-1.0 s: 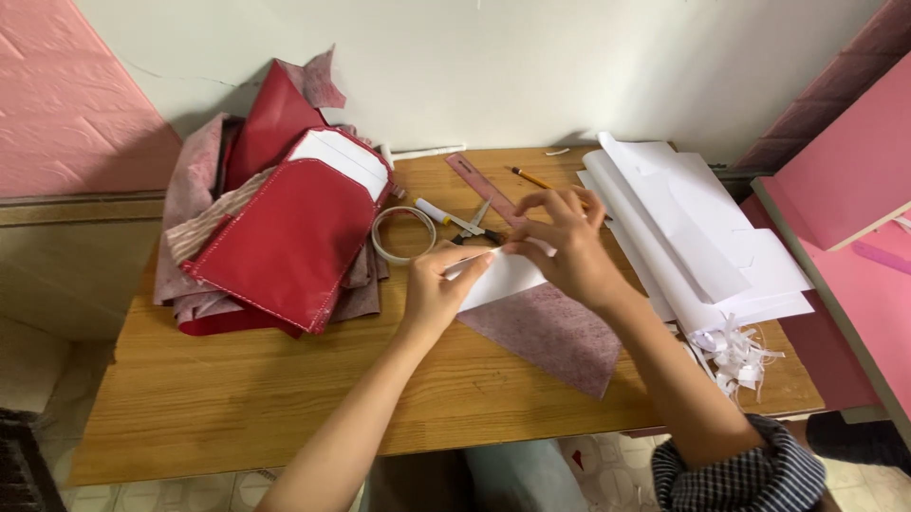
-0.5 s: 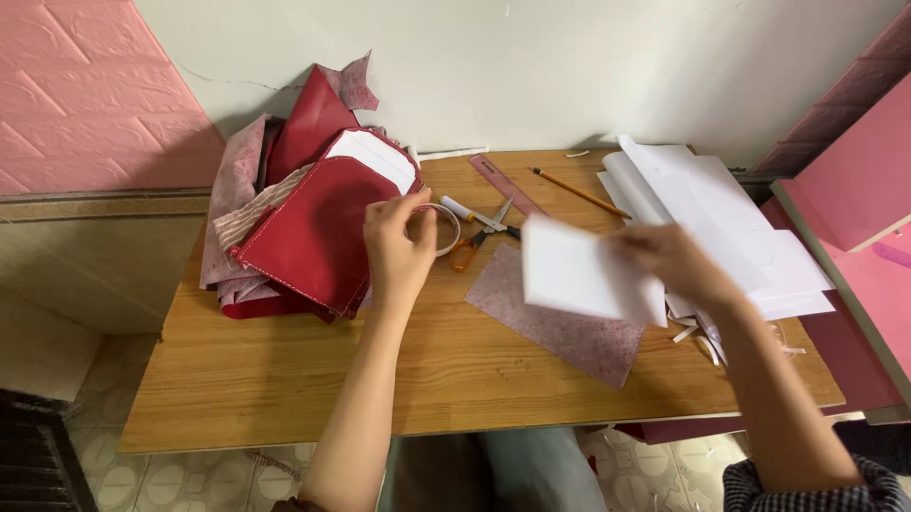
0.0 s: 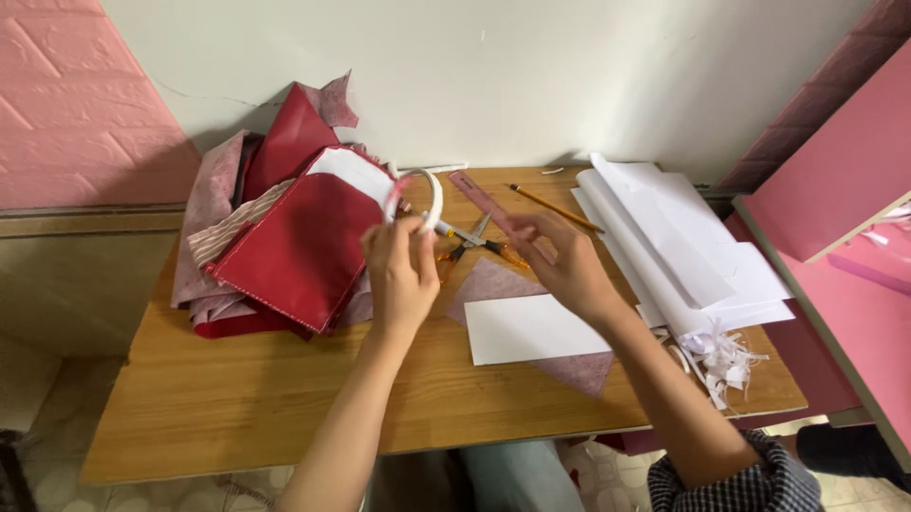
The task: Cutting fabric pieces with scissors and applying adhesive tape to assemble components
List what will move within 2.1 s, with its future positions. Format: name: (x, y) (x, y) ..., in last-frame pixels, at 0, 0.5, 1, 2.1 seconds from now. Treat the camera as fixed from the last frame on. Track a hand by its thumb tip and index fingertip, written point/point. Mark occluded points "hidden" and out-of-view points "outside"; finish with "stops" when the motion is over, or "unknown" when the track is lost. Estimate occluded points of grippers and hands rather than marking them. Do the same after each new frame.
roll of adhesive tape: (414, 203) (470, 225) (471, 231) (398, 211)
orange-handled scissors: (475, 242) (475, 242) (475, 242) (522, 200)
left hand: (433, 235)/(432, 232) (484, 261)/(489, 255) (486, 260)/(484, 256) (404, 225)/(408, 228)
right hand: (509, 245)/(508, 226) (499, 248)/(511, 216) (517, 240)/(522, 232) (542, 230)/(544, 232)

